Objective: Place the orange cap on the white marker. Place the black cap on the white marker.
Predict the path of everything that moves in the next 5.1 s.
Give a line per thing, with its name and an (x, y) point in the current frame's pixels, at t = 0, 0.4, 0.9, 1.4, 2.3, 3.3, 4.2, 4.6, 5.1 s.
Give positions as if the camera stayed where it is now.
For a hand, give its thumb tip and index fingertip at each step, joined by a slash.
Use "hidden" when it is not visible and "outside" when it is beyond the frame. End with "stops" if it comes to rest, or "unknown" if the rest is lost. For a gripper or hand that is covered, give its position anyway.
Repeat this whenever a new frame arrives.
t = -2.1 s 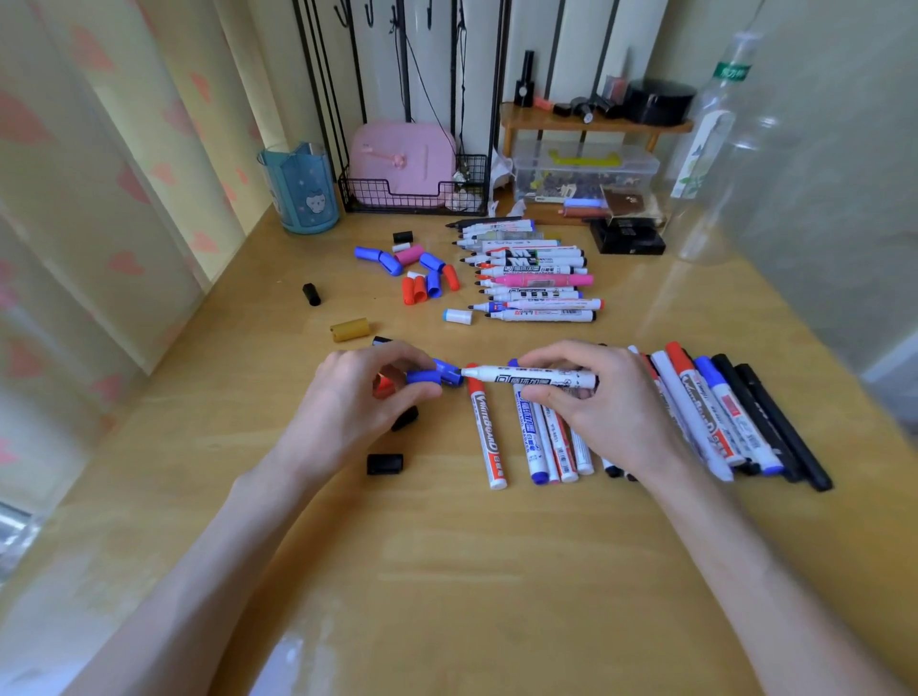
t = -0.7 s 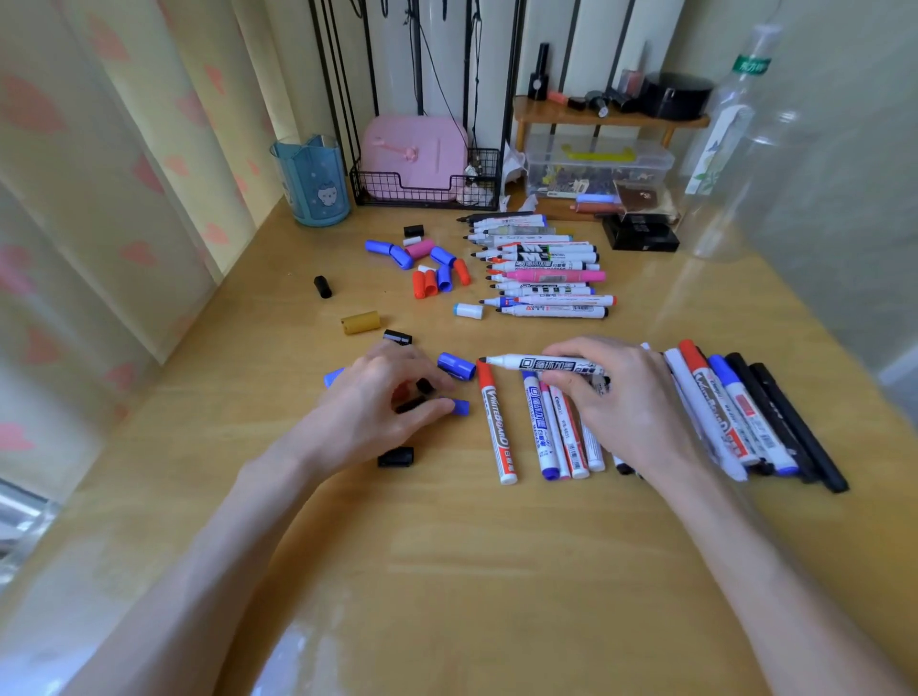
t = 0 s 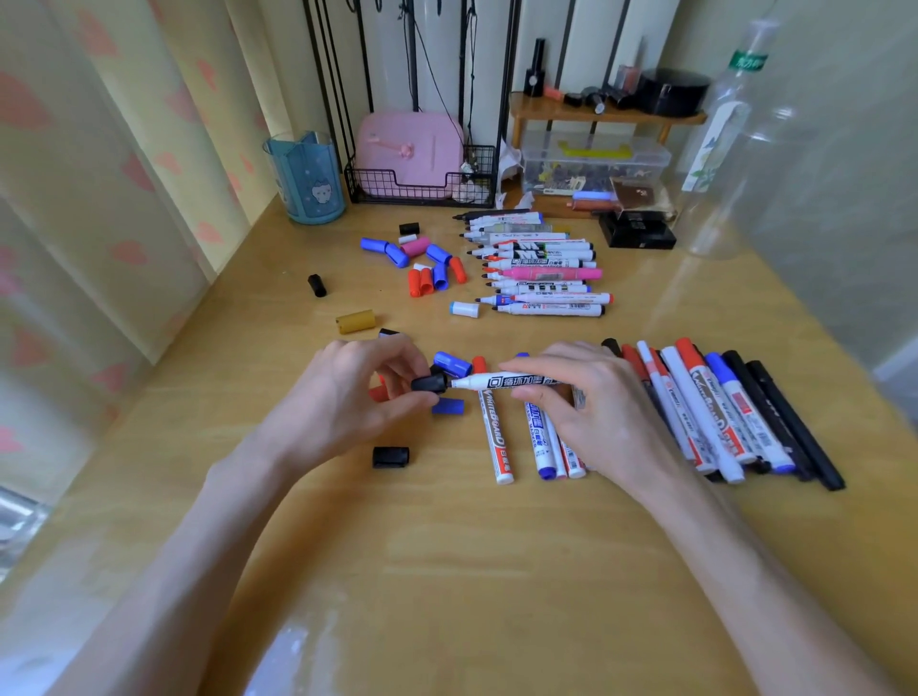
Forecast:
white marker with black label: (514, 382) (514, 384) (511, 377) (602, 376) (600, 415) (600, 415) hidden hidden hidden
black cap: (429, 383) (448, 387) (447, 363) (587, 349) (584, 359) hidden hidden hidden hidden
white marker with orange tip: (554, 299) (554, 299) (554, 299) (554, 299) (554, 299) (546, 313) (502, 372) (505, 377) (531, 354)
pale red-orange cap: hidden hidden hidden hidden (384, 392) (384, 392) (436, 377) (437, 376) (417, 393)
orange-capped marker with orange label: (493, 422) (493, 422) (493, 422) (493, 422) (522, 417) stops
left hand: (434, 399)/(420, 383) (451, 400)/(441, 388) (452, 375)/(453, 360) (461, 387)/(475, 367) (499, 431)/(509, 405) (386, 356)/(387, 342) (450, 391)/(429, 379) (448, 386)/(445, 376) (419, 350)/(415, 346)
right hand: (516, 388)/(501, 363) (512, 386)/(498, 365) (501, 385)/(498, 368) (588, 367)/(611, 345) (573, 362)/(581, 344) (549, 322)/(540, 304) (509, 374)/(489, 359) (510, 377)/(488, 363) (537, 358)/(521, 340)

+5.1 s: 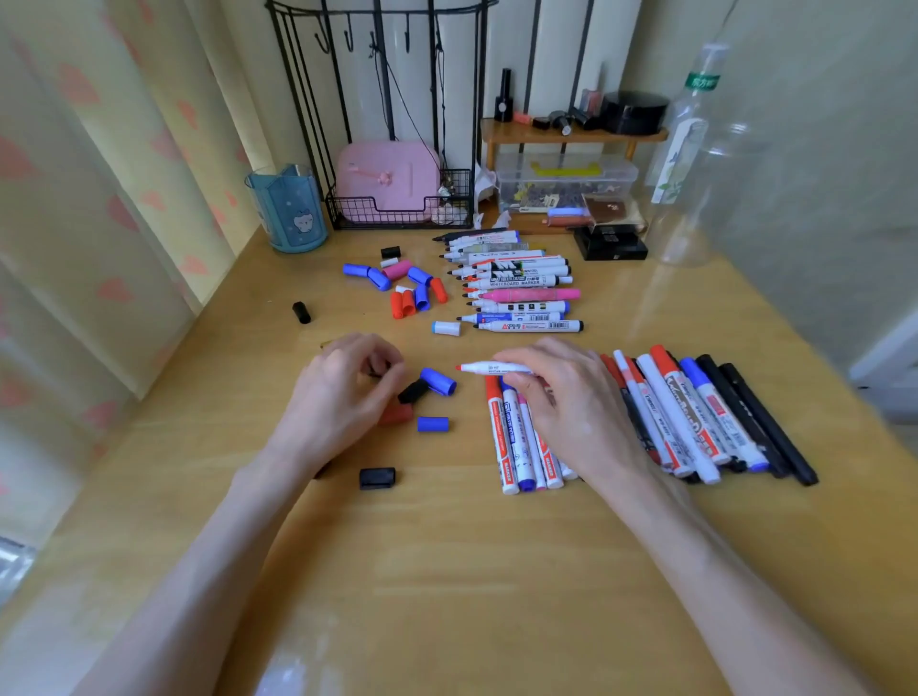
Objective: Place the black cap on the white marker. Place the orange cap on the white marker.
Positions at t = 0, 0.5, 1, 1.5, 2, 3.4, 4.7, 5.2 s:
white marker with orange tip: (509, 369) (527, 354) (514, 358) (510, 362) (492, 383) (497, 372) (486, 376) (484, 381)
orange cap: (409, 301) (409, 301) (437, 365) (430, 367) (445, 384) hidden hidden hidden
orange cap: (397, 304) (397, 304) (397, 304) (397, 304) (397, 304) (401, 367) (406, 374) (424, 385)
left hand: (401, 371)/(397, 367) (383, 310)/(392, 293) (425, 372)/(438, 358) (420, 376)/(431, 361) (443, 387)/(449, 381) (391, 378)/(404, 361) (411, 377)/(402, 373) (417, 398)/(419, 388)
right hand: (515, 372)/(499, 356) (525, 360)/(514, 337) (517, 363)/(505, 340) (522, 366)/(504, 344) (488, 385)/(472, 368) (501, 378)/(486, 358) (498, 379)/(479, 360) (492, 385)/(473, 366)

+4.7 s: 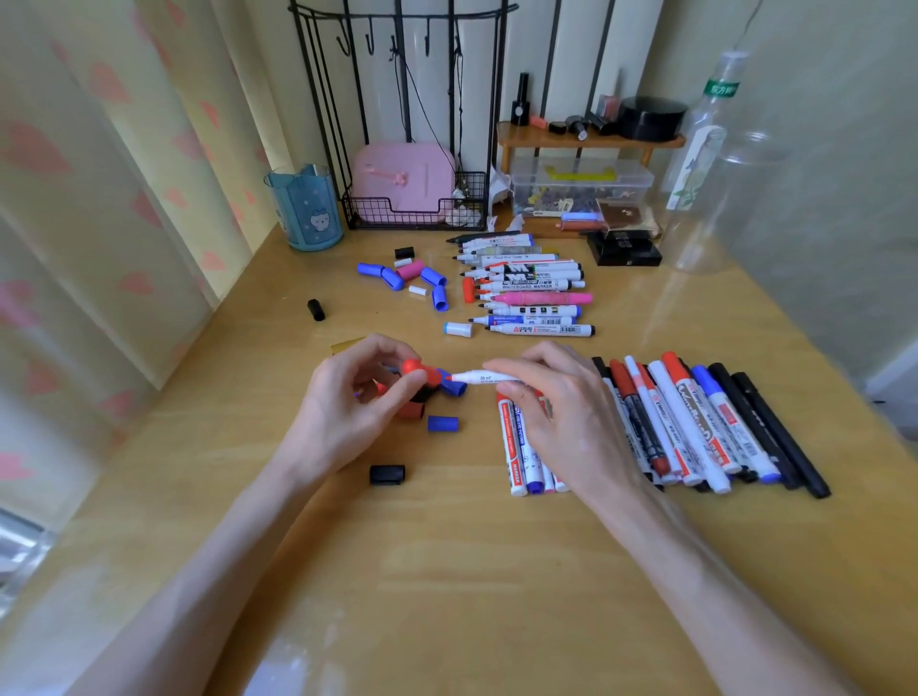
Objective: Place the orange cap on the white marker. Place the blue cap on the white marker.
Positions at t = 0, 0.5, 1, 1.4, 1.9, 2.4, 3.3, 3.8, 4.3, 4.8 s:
white marker with orange tip: (498, 377) (495, 383) (508, 376) (526, 370) (549, 357) (537, 360) (538, 361) (529, 364) (497, 385) (486, 396)
orange cap: (419, 373) (436, 384) (434, 386) (438, 406) stops
orange cap: (468, 290) (468, 290) (468, 290) (468, 290) (468, 290) (468, 290) (470, 289) (413, 308) (430, 382) (449, 397)
blue cap: (439, 297) (439, 297) (439, 297) (439, 297) (435, 299) (417, 362) (415, 374) stops
left hand: (424, 377)/(415, 373) (429, 397)/(431, 387) (429, 394)/(430, 380) (435, 340)/(441, 322) (420, 309)/(439, 298) (430, 371)/(426, 360) (472, 304)/(464, 282) (407, 317)/(427, 300) (425, 389)/(436, 377) (444, 404)/(455, 393)
right hand: (509, 381)/(492, 362) (503, 387)/(486, 367) (516, 380)/(500, 364) (531, 376)/(519, 355) (553, 363)/(541, 341) (542, 367)/(531, 344) (544, 368)/(534, 345) (538, 371)/(525, 349) (504, 390)/(489, 368) (491, 399)/(473, 382)

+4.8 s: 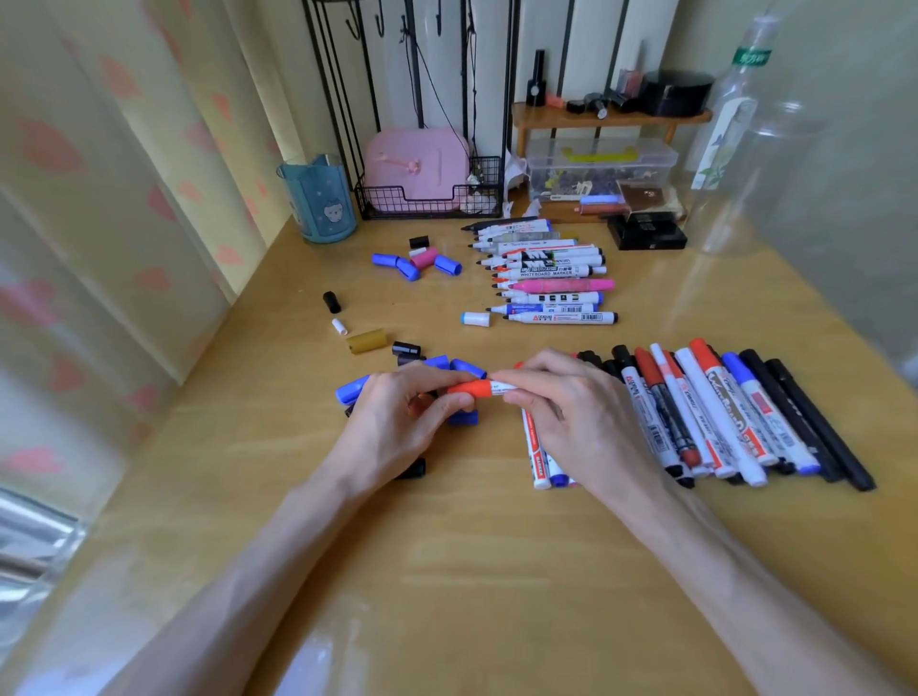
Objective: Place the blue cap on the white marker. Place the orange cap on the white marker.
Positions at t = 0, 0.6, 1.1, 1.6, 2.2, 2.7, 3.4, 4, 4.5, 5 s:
white marker with orange tip: (506, 387) (536, 363) (531, 371) (506, 382) (504, 393) (511, 381) (497, 390) (491, 395) (508, 382) (505, 382)
orange cap: (469, 389) (395, 366) (389, 371) stops
large blue cap: (351, 390) (351, 390) (359, 387) (436, 387) (456, 395) (393, 415) stops
large black cap: (412, 468) (412, 468) (412, 468) (412, 468) (412, 468) (412, 467) (437, 394) (448, 396) (353, 385) (357, 390)
left hand: (463, 396)/(475, 385) (382, 373)/(393, 355) (357, 394)/(351, 393) (436, 395)/(434, 389) (456, 405)/(460, 393) (406, 477)/(402, 440) (445, 409)/(433, 389) (456, 409)/(453, 389) (358, 392)/(358, 382) (395, 390)/(387, 378)
right hand: (511, 390)/(493, 373) (545, 368)/(528, 349) (537, 378)/(523, 355) (519, 385)/(501, 365) (504, 394)/(489, 378) (520, 385)/(503, 367) (509, 393)/(492, 374) (500, 393)/(485, 378) (515, 387)/(500, 369) (515, 388)/(500, 369)

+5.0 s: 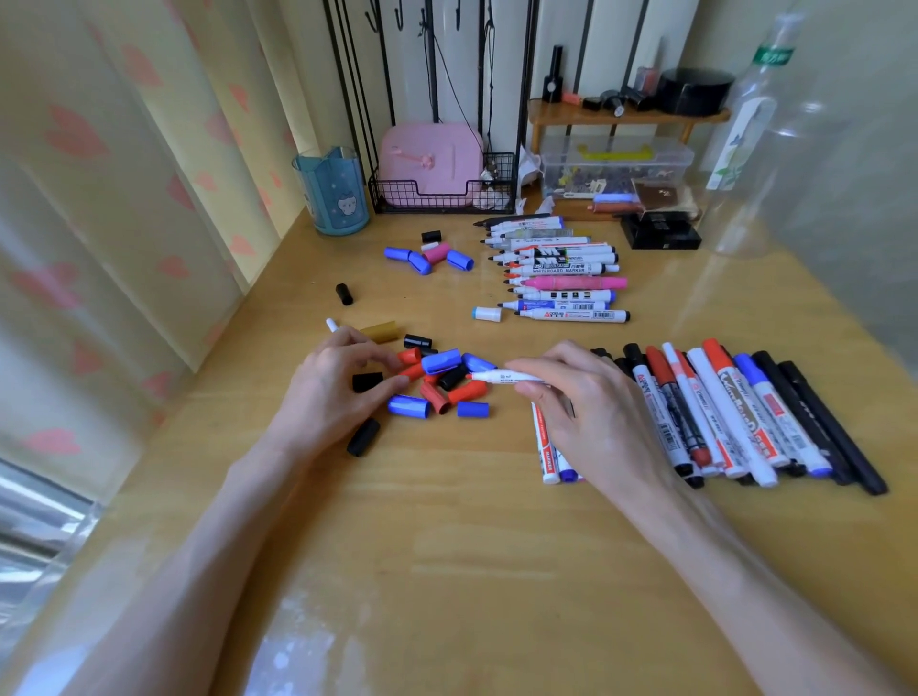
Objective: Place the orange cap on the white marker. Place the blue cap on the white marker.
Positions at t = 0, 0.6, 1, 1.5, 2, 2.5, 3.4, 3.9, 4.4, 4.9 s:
white marker with orange tip: (515, 377) (511, 374) (505, 387) (511, 384) (583, 353) (634, 419) (642, 421) (642, 421) hidden hidden
large blue cap: (409, 406) (409, 406) (409, 406) (409, 406) (409, 406) (409, 406) (409, 406) (409, 406) (408, 408) (438, 388)
orange cap: (412, 372) (425, 363) (461, 387) (471, 383) (555, 318) (624, 361) hidden hidden hidden hidden
white WHITEBOARD marker: (572, 314) (572, 314) (572, 314) (572, 314) (572, 314) (572, 314) (563, 314) (560, 323) (535, 345) (500, 381)
left hand: (406, 382)/(399, 370) (419, 378)/(415, 368) (456, 394)/(456, 389) (460, 385)/(468, 385) (490, 344)/(501, 320) (501, 375)/(520, 362) (365, 325)/(382, 312) (384, 344)/(397, 334) (419, 421)/(417, 397) (448, 399)/(445, 388)
right hand: (526, 383)/(512, 363) (523, 379)/(511, 358) (516, 386)/(499, 369) (525, 383)/(507, 369) (577, 354)/(594, 365) (618, 378)/(655, 396) (569, 314)/(566, 299) (564, 325)/(567, 306) (544, 352)/(539, 336) (513, 385)/(500, 373)

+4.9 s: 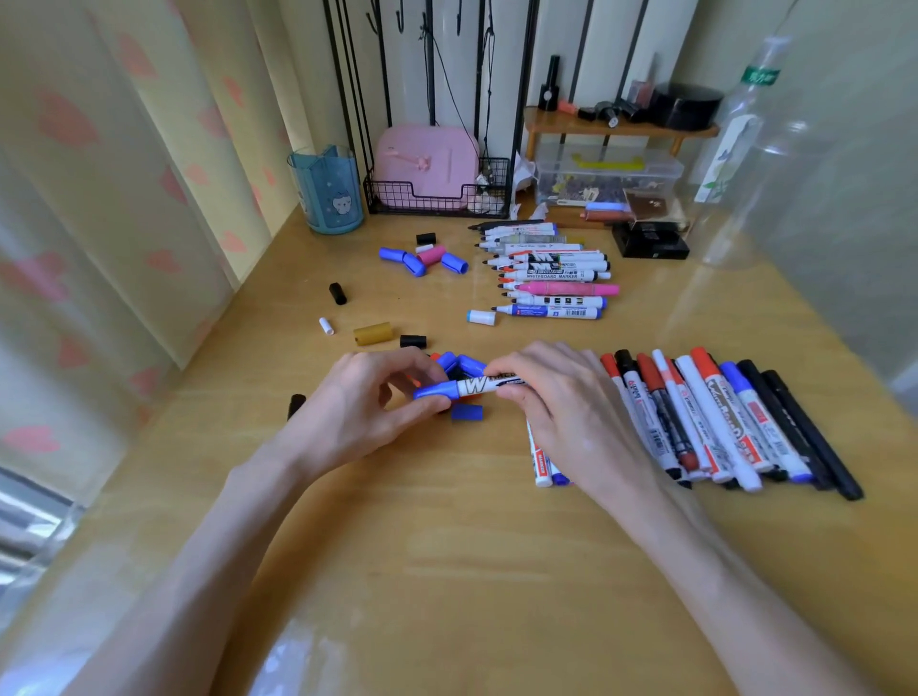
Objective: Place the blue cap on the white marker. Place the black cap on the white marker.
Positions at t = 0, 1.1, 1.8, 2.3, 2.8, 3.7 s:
small blue cap: (466, 412) (453, 374) (457, 382) (460, 379) (451, 369) (467, 388)
large blue cap: (436, 390) (412, 404) (412, 404) (412, 404) (412, 404) hidden
white WHITEBOARD marker: (495, 385) (529, 369) (514, 381) (507, 377) (531, 374) (509, 391)
left hand: (443, 401)/(441, 391) (454, 387)/(442, 370) (458, 383)/(461, 375) (461, 377)/(467, 367) (449, 374)/(453, 358) (472, 384)/(462, 389)
right hand: (508, 388)/(495, 377) (547, 375)/(535, 364) (525, 385)/(510, 362) (541, 388)/(513, 366) (518, 389)/(528, 351) (506, 394)/(502, 386)

